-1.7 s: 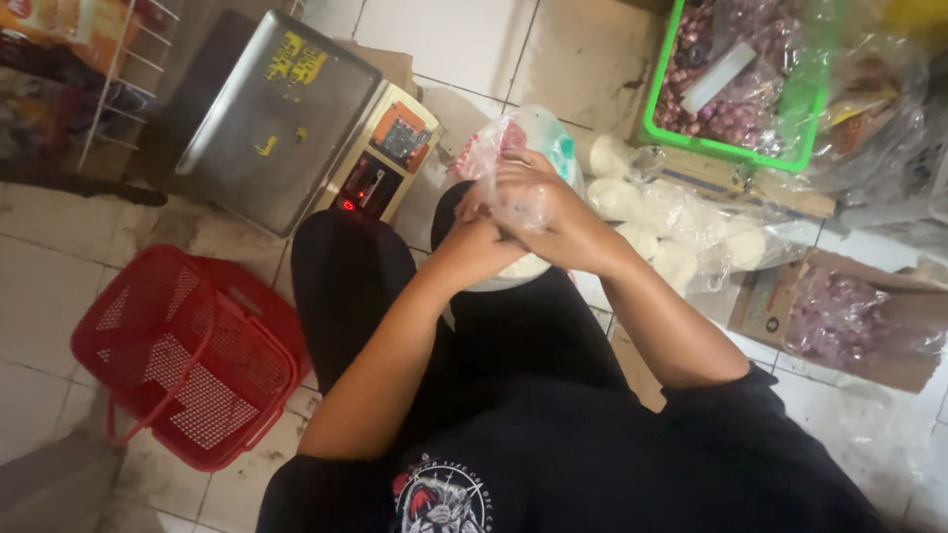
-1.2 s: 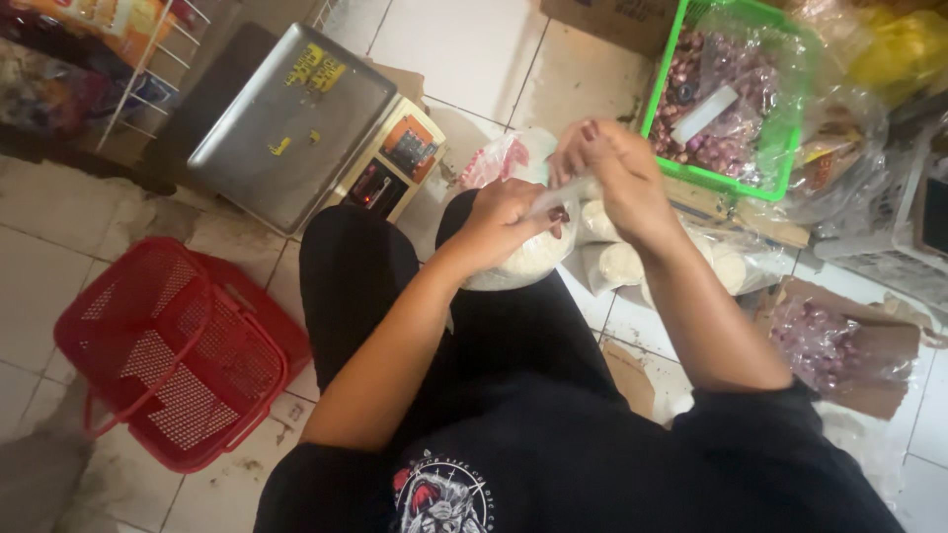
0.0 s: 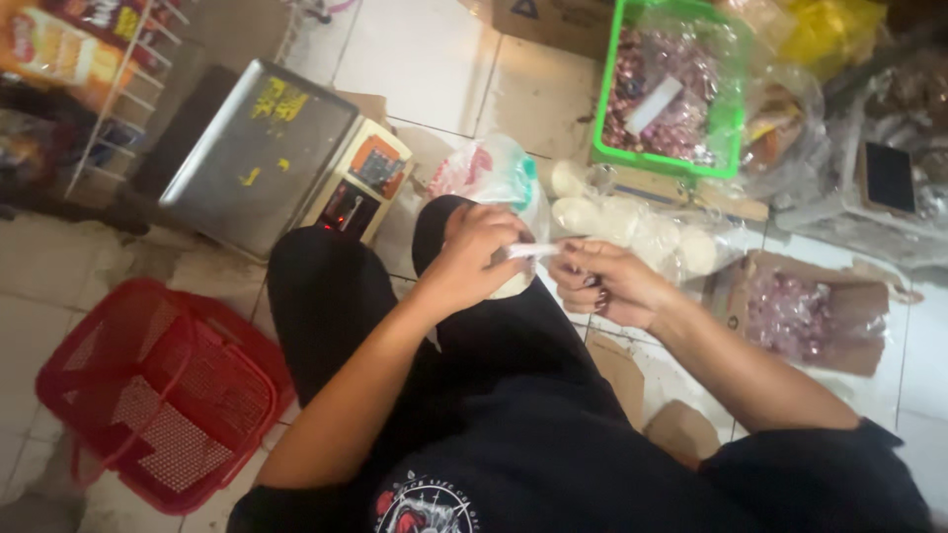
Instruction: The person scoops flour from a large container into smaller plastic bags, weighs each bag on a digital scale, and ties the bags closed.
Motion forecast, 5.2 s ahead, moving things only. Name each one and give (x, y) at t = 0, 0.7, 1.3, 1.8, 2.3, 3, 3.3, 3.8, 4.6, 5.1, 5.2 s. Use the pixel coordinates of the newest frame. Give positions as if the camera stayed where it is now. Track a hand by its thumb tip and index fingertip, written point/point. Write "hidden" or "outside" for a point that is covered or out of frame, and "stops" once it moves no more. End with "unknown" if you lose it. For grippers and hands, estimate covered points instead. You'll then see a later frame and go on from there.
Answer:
knotted clear bag of flour: (511, 272) (513, 281) (510, 268) (552, 254) (565, 333) (507, 277) (517, 285) stops
left hand: (522, 265)/(521, 253) (528, 271)/(524, 258) (515, 254)/(510, 239) (543, 243)/(560, 229) (512, 272)/(550, 270) (485, 245)/(493, 228) (504, 243)/(503, 231) (502, 237)/(500, 227) (504, 251)/(502, 236) (516, 278)/(508, 265) (520, 273)/(513, 261)
right hand: (571, 247)/(580, 272) (562, 273)/(553, 287) (577, 241)/(575, 257) (547, 310)/(542, 294) (533, 245)/(522, 232) (516, 237)/(516, 227) (523, 249)/(525, 245) (512, 261)/(514, 244) (516, 266)/(514, 250) (529, 275)/(527, 262) (532, 275)/(532, 264)

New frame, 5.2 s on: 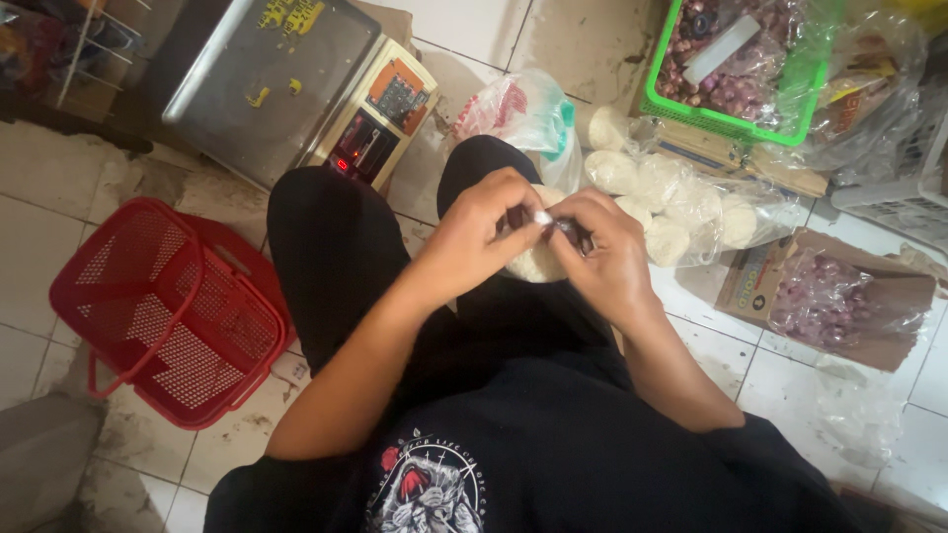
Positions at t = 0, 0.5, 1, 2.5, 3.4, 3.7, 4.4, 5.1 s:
knotted clear bag of flour: (539, 252) (543, 250) (546, 250) (552, 242) (552, 252) (558, 258) (575, 274) (578, 270)
left hand: (544, 232)/(537, 216) (543, 208)/(535, 206) (546, 213)/(543, 202) (556, 204)/(563, 193) (553, 215)/(553, 208) (563, 226)/(566, 218) (572, 259)/(585, 239) (569, 249)/(587, 241)
right hand: (555, 230)/(557, 217) (562, 243)/(558, 222) (559, 211)/(563, 203) (568, 204)/(577, 201) (558, 224)/(572, 211) (561, 231)/(567, 210) (589, 258)/(589, 249) (584, 244)/(600, 229)

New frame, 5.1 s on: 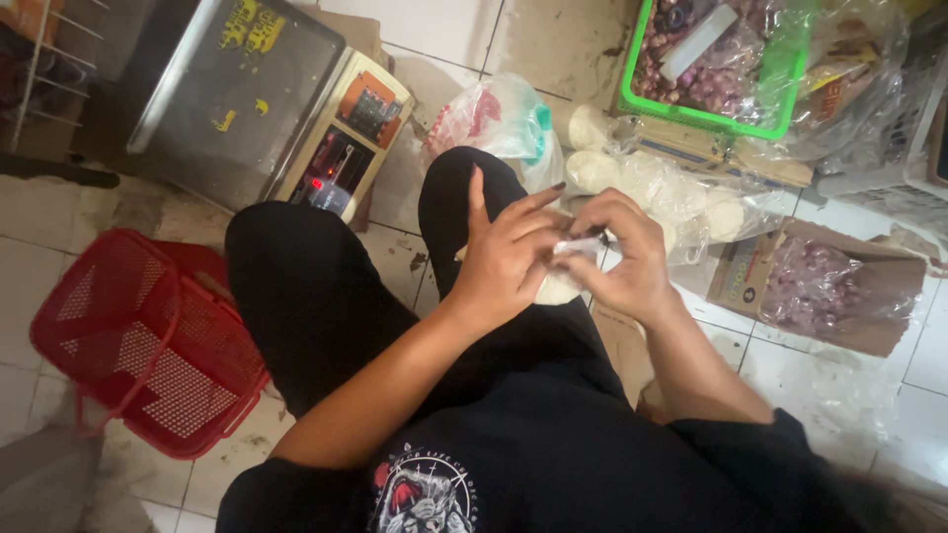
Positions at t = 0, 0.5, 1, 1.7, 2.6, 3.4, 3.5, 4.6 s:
knotted clear bag of flour: (560, 275) (565, 308) (489, 307) outside (112, 329) (258, 336) (252, 320) (209, 261)
red plastic shopping basket: (145, 341) (145, 341) (145, 341) (145, 341) (132, 389) (155, 325) stops
left hand: (550, 254)/(568, 245) (580, 314)/(580, 301) (476, 299)/(479, 281) outside (26, 392)/(45, 354) (237, 351)/(249, 330) (230, 337)/(241, 318) (152, 133)/(35, 61)
right hand: (565, 249)/(580, 234) (587, 306)/(597, 305) (498, 267)/(518, 274) (48, 369)/outside (120, 327)/(102, 318) (229, 340)/(258, 318) (229, 325)/(253, 302) (192, 122)/(65, 42)

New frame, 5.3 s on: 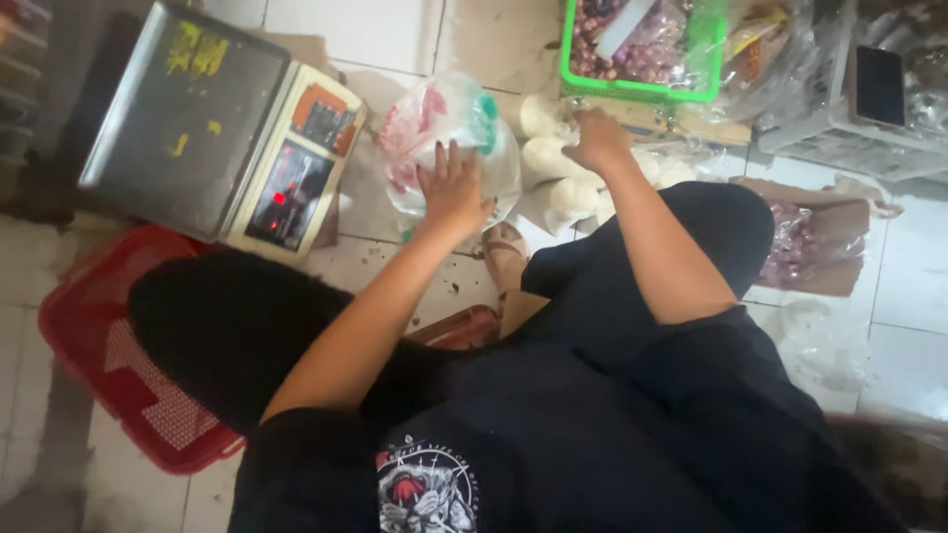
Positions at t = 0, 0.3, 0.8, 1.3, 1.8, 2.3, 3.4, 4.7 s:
open clear bag of flour: (542, 116) (542, 116) (538, 112) (527, 119) (512, 126) (435, 137) (67, 175) (102, 176)
large white plastic bag with red and green print: (449, 148) (442, 146) (440, 144) (445, 157) (440, 183) (449, 194) stops
left hand: (492, 204)/(473, 148) (516, 210)/(496, 165) (497, 211)/(478, 169) (467, 227)/(455, 210) (465, 225)/(455, 207) (419, 201)/(376, 149) (21, 154)/(67, 135) (19, 152)/(51, 152)
right hand: (564, 152)/(575, 115) (566, 166)/(566, 142) (518, 140)/(528, 113) (545, 126)/(534, 129) (555, 90)/(539, 88) (495, 44)/(457, 47) (28, 122)/outside (107, 148)/(108, 122)

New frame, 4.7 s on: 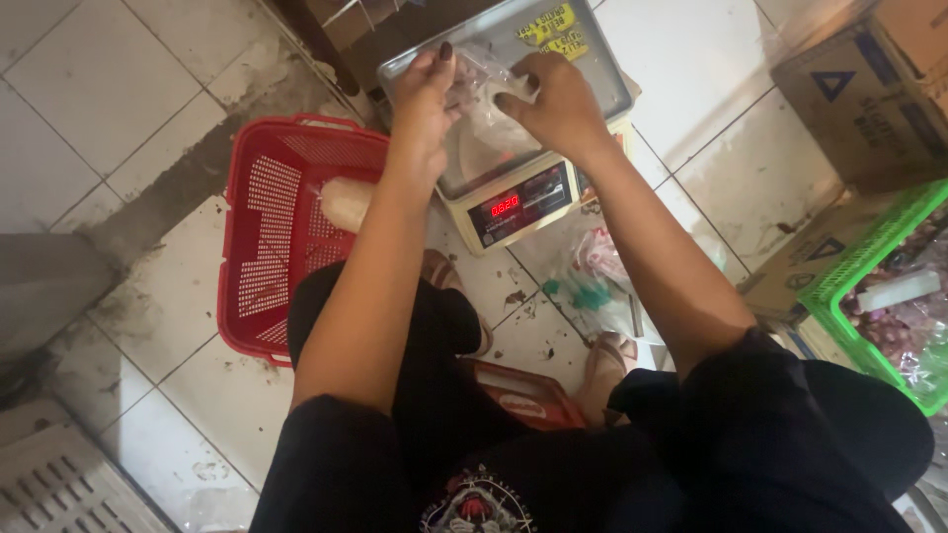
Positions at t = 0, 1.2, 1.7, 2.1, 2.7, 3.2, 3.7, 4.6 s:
open clear bag of flour: (492, 118) (496, 115) (506, 91) (485, 113) (488, 98) (474, 119) (497, 115) (528, 127)
left hand: (449, 50)/(458, 61) (470, 68)/(464, 78) (471, 62)/(472, 70) (470, 79)/(472, 84) (456, 71)/(462, 76) (448, 63)/(454, 64) (475, 63)/(433, 44) (430, 74)/(407, 50)
right hand: (506, 95)/(518, 74) (533, 41)/(530, 51) (529, 53)/(537, 35) (537, 65)/(529, 58) (540, 54)/(540, 43) (482, 118)/(463, 63) (584, 153)/(591, 87) (653, 254)/(665, 204)

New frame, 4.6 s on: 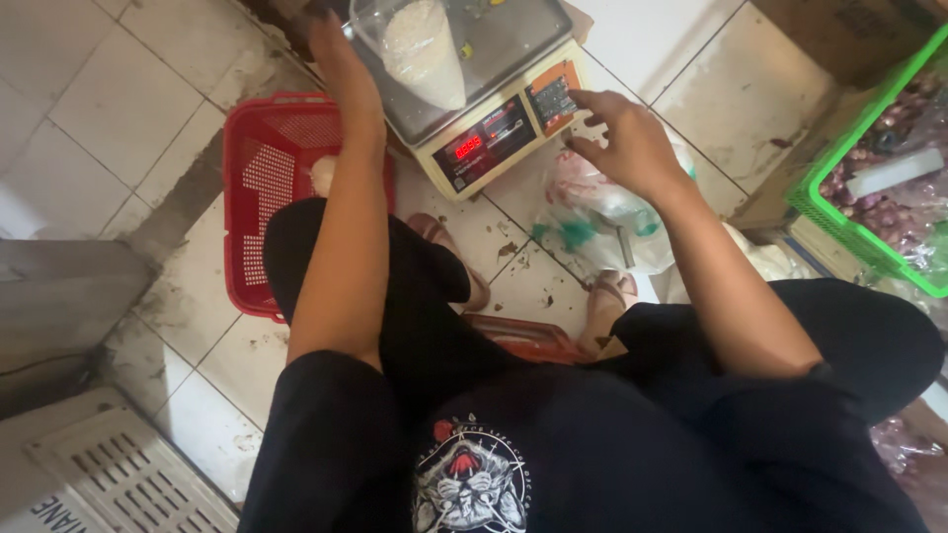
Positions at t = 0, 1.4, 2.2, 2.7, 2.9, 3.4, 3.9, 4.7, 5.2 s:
open clear bag of flour: (422, 53) (422, 53) (422, 53) (422, 53) (422, 53) (394, 45) (396, 41) (394, 33) (393, 33)
metal scoop: (622, 241) (611, 222) (618, 231) (628, 219) (631, 209) (547, 35) outside outside outside
large white plastic bag with red and green print: (607, 207) (623, 193) (628, 200) (628, 184) (627, 177) (604, 184) stops
left hand: (329, 17)/(313, 5) (592, 195)/(589, 157) (596, 181)/(602, 152) (595, 183)/(596, 151) (607, 164)/(608, 136) (334, 24)/(305, 1) (337, 23)/(347, 5) (327, 18)/(351, 8) (328, 20)/(349, 7)
right hand: (570, 145)/(571, 92) (607, 223)/(611, 239) (626, 250)/(626, 249) (656, 231)/(653, 239) (664, 215)/(667, 226) (612, 40)/(606, 52) outside outside outside

